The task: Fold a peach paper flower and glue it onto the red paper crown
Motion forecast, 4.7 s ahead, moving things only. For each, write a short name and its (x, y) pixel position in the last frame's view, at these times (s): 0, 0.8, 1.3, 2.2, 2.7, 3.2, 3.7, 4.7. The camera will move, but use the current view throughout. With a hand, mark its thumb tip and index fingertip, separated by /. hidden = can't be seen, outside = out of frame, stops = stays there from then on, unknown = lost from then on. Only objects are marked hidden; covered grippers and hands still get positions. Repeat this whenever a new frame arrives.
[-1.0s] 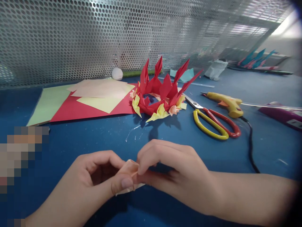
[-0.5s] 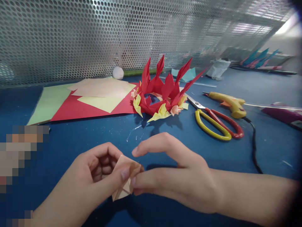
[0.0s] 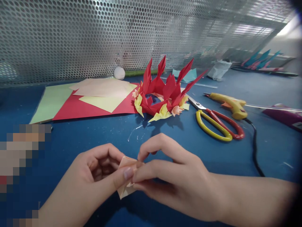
peach paper flower: (128, 176) (131, 167) (133, 163) (134, 172) (132, 174) (132, 175) (129, 180) (137, 177)
left hand: (143, 172)/(132, 175) (144, 173)/(133, 164) (131, 178)/(147, 165) (142, 168)/(138, 178) (134, 159)/(138, 169) (135, 165)/(141, 178) (134, 172)/(136, 189) (139, 167)/(141, 184)
right hand: (134, 178)/(136, 180) (137, 171)/(144, 176) (135, 174)/(138, 161) (135, 167)/(138, 164) (140, 169)/(134, 172) (130, 171)/(137, 176) (133, 176)/(136, 174) (138, 167)/(139, 172)

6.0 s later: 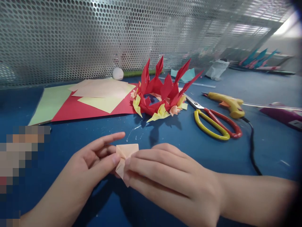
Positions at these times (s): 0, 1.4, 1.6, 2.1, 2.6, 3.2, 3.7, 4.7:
peach paper flower: (126, 160) (135, 162) (135, 168) (135, 170) (136, 173) (133, 170) (131, 173) (137, 181)
left hand: (124, 151)/(122, 137) (132, 168)/(139, 153) (128, 170)/(144, 154) (133, 168)/(121, 145) (124, 170)/(126, 180) (135, 170)/(130, 162) (131, 168)/(132, 174) (124, 184)/(126, 199)
right hand: (143, 186)/(125, 179) (133, 169)/(142, 155) (133, 173)/(128, 145) (133, 181)/(133, 172) (133, 179)/(136, 173) (143, 164)/(134, 173) (141, 174)/(132, 179) (129, 184)/(144, 185)

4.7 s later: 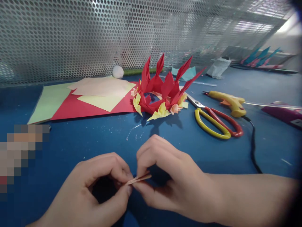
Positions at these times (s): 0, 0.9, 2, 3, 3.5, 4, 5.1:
peach paper flower: (137, 180) (134, 163) (134, 159) (139, 180) (138, 177) (137, 174) (133, 168)
left hand: (124, 182)/(126, 198) (133, 169)/(136, 181) (130, 167)/(132, 174) (143, 205)/(137, 197) (142, 188)/(136, 192) (135, 172)/(138, 190) (134, 166)/(131, 165)
right hand: (129, 183)/(145, 184) (122, 185)/(139, 180) (136, 167)/(149, 184) (124, 202)/(152, 210) (125, 200)/(149, 204) (124, 185)/(141, 192) (124, 179)/(125, 156)

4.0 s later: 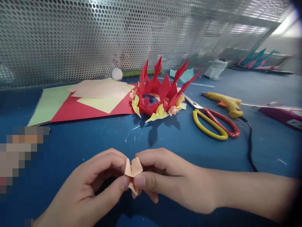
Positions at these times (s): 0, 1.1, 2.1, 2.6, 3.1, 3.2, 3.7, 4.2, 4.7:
peach paper flower: (134, 175) (130, 169) (131, 169) (133, 170) (133, 168) (129, 169) (126, 168) (127, 180) (129, 176)
left hand: (132, 174)/(135, 190) (131, 167)/(128, 167) (131, 161)/(125, 172) (126, 169)/(128, 175) (131, 166)/(130, 170) (128, 161)/(121, 153) (129, 167)/(122, 167) (136, 176)/(114, 177) (132, 177)/(122, 178)
right hand: (120, 185)/(138, 193) (120, 179)/(123, 157) (121, 193)/(137, 167) (129, 183)/(134, 174) (127, 178)/(137, 171) (124, 185)/(130, 161) (138, 179)/(124, 154) (126, 203)/(117, 170) (147, 175)/(120, 178)

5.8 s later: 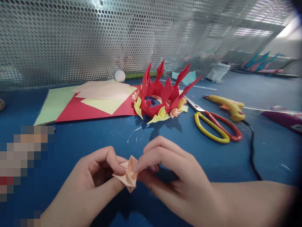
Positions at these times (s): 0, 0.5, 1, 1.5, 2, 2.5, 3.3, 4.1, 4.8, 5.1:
peach paper flower: (128, 174) (129, 175) (129, 168) (128, 175) (129, 165) (129, 176) (130, 177) (133, 172) (131, 183) (132, 189)
left hand: (139, 175)/(117, 180) (139, 176)/(129, 173) (137, 167)/(133, 164) (135, 167)/(132, 156) (135, 159)/(134, 160) (138, 173)/(137, 171) (138, 163)/(131, 165) (137, 164)/(140, 180) (147, 171)/(141, 181) (146, 167)/(141, 183)
right hand: (139, 167)/(133, 179) (143, 166)/(133, 175) (137, 170)/(130, 164) (136, 177)/(132, 184) (136, 165)/(134, 167) (139, 184)/(131, 182) (138, 185)/(131, 188) (138, 172)/(137, 177) (143, 193)/(136, 191) (147, 199)/(136, 195)

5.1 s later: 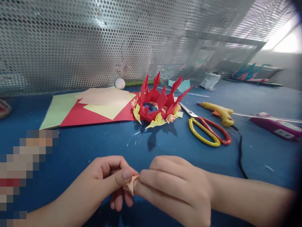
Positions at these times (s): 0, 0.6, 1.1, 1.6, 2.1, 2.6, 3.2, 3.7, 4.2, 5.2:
peach paper flower: (132, 184) (132, 183) (132, 194) (133, 167) (130, 170) (130, 175) (133, 172) (129, 166) (125, 167) (125, 164)
yellow hot glue gun: (219, 112) (219, 112) (219, 112) (219, 112) (219, 112) (219, 112) (219, 112) (222, 109) (228, 93) (192, 120)
left hand: (143, 165)/(139, 180) (144, 168)/(133, 195) (147, 180)/(134, 201) (143, 166)/(143, 163) (141, 179)/(138, 169) (135, 181)/(140, 172) (148, 177)/(140, 171) (141, 170)/(137, 161) (135, 174)/(136, 162) (137, 168)/(134, 156)
right hand: (144, 189)/(135, 190) (142, 188)/(134, 188) (139, 191)/(136, 199) (146, 172)/(137, 172) (135, 174)/(133, 168) (130, 184)/(132, 172) (151, 161)/(151, 147) (222, 87)/(222, 90) (218, 95)/(220, 95) (177, 122)/(187, 123)

